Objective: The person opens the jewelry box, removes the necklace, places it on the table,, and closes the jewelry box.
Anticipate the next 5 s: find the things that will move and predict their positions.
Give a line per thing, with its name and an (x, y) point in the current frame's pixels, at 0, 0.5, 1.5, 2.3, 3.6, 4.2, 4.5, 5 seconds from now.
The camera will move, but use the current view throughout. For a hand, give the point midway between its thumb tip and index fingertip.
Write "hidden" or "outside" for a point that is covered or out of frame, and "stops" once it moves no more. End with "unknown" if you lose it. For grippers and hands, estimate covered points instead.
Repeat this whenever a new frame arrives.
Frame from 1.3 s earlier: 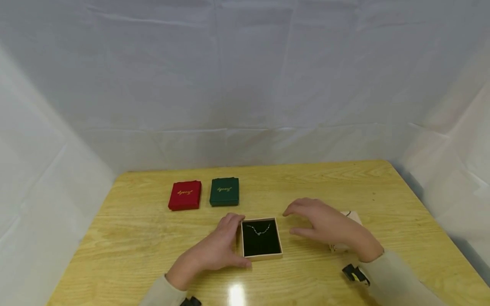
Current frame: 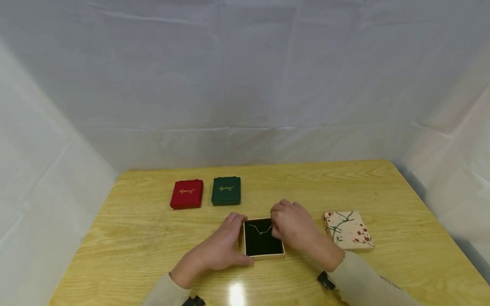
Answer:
black velvet insert pad: (263, 237) (263, 237) (263, 236) (263, 223) (261, 219) stops
thin silver necklace: (261, 232) (261, 236) (261, 235) (262, 221) (260, 216) stops
left hand: (245, 234) (245, 234) (245, 234) (245, 230) (245, 214) stops
right hand: (269, 222) (271, 225) (263, 219) (265, 204) (264, 195) (254, 214) (253, 217) (253, 219)

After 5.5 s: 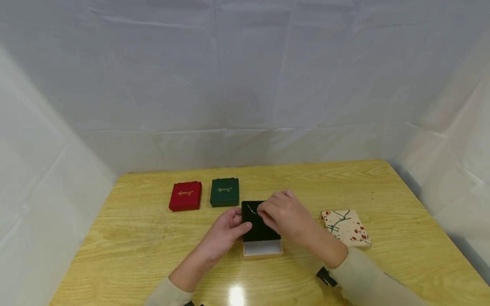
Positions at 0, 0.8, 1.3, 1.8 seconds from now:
thin silver necklace: (256, 212) (261, 201) stops
right hand: (253, 212) (246, 199) (247, 199) (251, 198)

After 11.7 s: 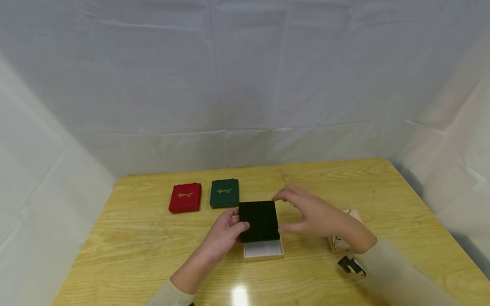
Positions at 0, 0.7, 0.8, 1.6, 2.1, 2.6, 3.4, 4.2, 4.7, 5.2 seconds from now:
black velvet insert pad: (259, 221) (261, 224) (261, 224) (271, 225) (275, 231) (278, 233) (276, 233) (269, 236) (266, 237) (263, 237)
left hand: (242, 215) (242, 217) (242, 217) (236, 215) (242, 228) (243, 234) stops
right hand: (268, 211) (260, 223) (260, 224) (268, 224) (271, 228) (273, 229) (271, 229) (265, 233) (262, 235) (258, 237)

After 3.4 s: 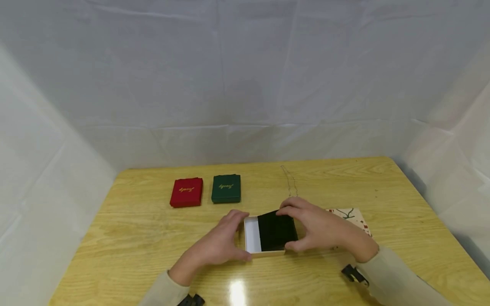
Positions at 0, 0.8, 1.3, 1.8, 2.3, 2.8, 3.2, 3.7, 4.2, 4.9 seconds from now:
black velvet insert pad: (277, 230) (271, 233) (267, 233) stops
right hand: (272, 226) (267, 230) (264, 231) (259, 234) (259, 232) (261, 233) (261, 234) (264, 227) (293, 219) (328, 225)

